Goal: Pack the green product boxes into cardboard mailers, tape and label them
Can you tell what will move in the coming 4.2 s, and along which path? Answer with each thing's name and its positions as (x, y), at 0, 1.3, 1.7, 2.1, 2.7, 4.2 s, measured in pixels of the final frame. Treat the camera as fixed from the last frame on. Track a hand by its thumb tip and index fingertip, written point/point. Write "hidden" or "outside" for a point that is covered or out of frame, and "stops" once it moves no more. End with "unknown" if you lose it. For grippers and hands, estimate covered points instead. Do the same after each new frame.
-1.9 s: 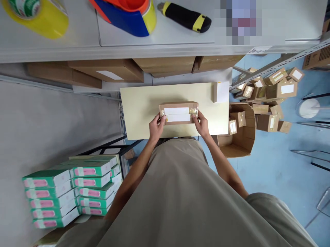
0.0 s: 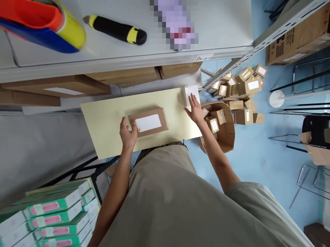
white adhesive label: (192, 95) (194, 100) (194, 111) (194, 111) (185, 125) (92, 152)
left hand: (136, 121)/(127, 116) (182, 115)/(179, 98) (183, 114)/(187, 103) (183, 115)/(187, 103) (180, 117)/(182, 126) (95, 164)/(104, 161)
right hand: (183, 107)/(186, 96) (196, 110)/(193, 112) (195, 120)/(193, 122) (195, 120)/(192, 122) (190, 117)/(193, 119) (94, 166)/(97, 162)

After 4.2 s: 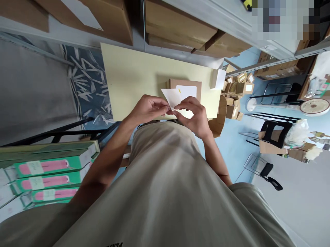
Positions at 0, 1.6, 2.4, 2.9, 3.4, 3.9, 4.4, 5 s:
white adhesive label: (172, 97) (201, 92) (197, 99) (187, 106) (187, 95) (184, 92) stops
left hand: (173, 109)/(170, 111) (144, 81)/(138, 85) (189, 97)/(180, 102) (178, 100)/(172, 105) (178, 92)/(174, 96) (179, 88)/(174, 92) (175, 89)/(173, 92) (174, 90)/(173, 92)
right hand: (173, 111)/(172, 108) (208, 97)/(206, 100) (207, 97)/(203, 99) (194, 116)/(194, 118) (196, 92)/(196, 98) (193, 92)/(191, 94) (192, 92)/(193, 95) (182, 101)/(186, 88)

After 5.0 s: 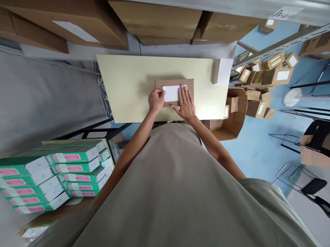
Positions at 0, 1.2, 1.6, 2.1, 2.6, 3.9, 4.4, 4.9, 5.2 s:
sealed brown cardboard mailer: (174, 92) (174, 92) (174, 92) (172, 96) (200, 116) (254, 124) hidden hidden hidden
left hand: (164, 91)/(164, 94) (163, 93)/(158, 92) (163, 93)/(159, 93) (161, 108)/(156, 101) (186, 110)/(185, 104) (226, 121)/(220, 118) (172, 148)/(169, 138) (96, 195)/(101, 185) (86, 198)/(93, 189)
right hand: (170, 104)/(177, 88) (161, 100)/(164, 85) (171, 112)/(172, 98) (189, 104)/(194, 103) (213, 123)/(208, 120) (256, 116)/(254, 113) (190, 139)/(186, 131) (98, 183)/(103, 171) (85, 167)/(80, 160)

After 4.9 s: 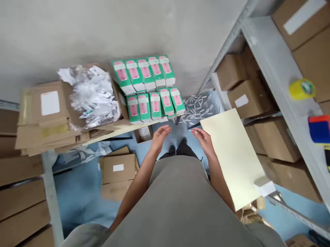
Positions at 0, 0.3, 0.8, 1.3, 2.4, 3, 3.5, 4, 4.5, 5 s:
green product box: (177, 100) (177, 100) (174, 99) (184, 105) (249, 146) (263, 148) (264, 140) (257, 129) (264, 133) (264, 133)
left hand: (170, 128)/(168, 127) (158, 119)/(157, 119) (169, 104)/(168, 106) (183, 118)/(179, 115) (260, 141)/(244, 140) (271, 136)/(259, 139) (255, 139)/(250, 141) (248, 133)/(245, 127) (251, 134)/(246, 129) (256, 140)/(253, 130)
right hand: (195, 131)/(192, 129) (178, 112)/(179, 107) (174, 112)/(178, 102) (186, 117)/(191, 111) (238, 156)/(246, 150) (255, 153)/(252, 155) (263, 150)/(247, 147) (255, 136)/(251, 136) (263, 138)/(258, 137) (262, 140)/(255, 136)

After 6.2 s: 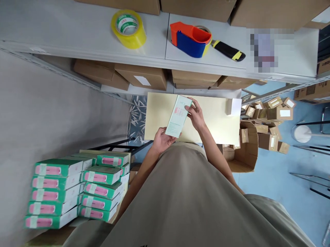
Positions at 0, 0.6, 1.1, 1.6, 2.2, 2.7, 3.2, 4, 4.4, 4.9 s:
green product box: (178, 117) (177, 117) (170, 118) (176, 117) (174, 117) (184, 120) (173, 113) (155, 110) stops
left hand: (167, 127)/(172, 126) (164, 125)/(169, 125) (165, 120)/(168, 118) (173, 123)/(173, 122) (173, 110)/(165, 106) (187, 128)/(178, 117) (168, 128)/(163, 122) unknown
right hand: (186, 106)/(186, 98) (184, 106)/(186, 102) (171, 126)/(172, 119) (177, 118)/(180, 112) (180, 111)/(177, 123) (188, 107)/(181, 114) (176, 99)/(176, 104) (153, 101)/(155, 99) (141, 133)/(144, 131) (114, 214)/(120, 204)

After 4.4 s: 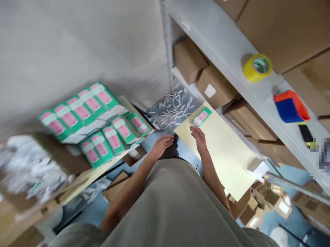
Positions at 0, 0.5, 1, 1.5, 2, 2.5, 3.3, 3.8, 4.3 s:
unsealed folding cardboard mailer: hidden outside outside outside (9, 152) (193, 159) (218, 155) (226, 149) (223, 146)
left hand: (171, 138)/(171, 137) (105, 190)/(105, 190) (32, 227)/(29, 229) outside outside (164, 155)/(165, 151) (215, 146)/(215, 142) (222, 135)/(219, 130) (210, 148)/(208, 142)
right hand: (192, 130)/(191, 128) (128, 174)/(132, 168) (34, 239)/(53, 222) outside/(30, 234) (78, 220)/(94, 199) (210, 177)/(214, 171) (237, 167)/(230, 162) (244, 163)/(235, 161) (228, 160)/(226, 155)

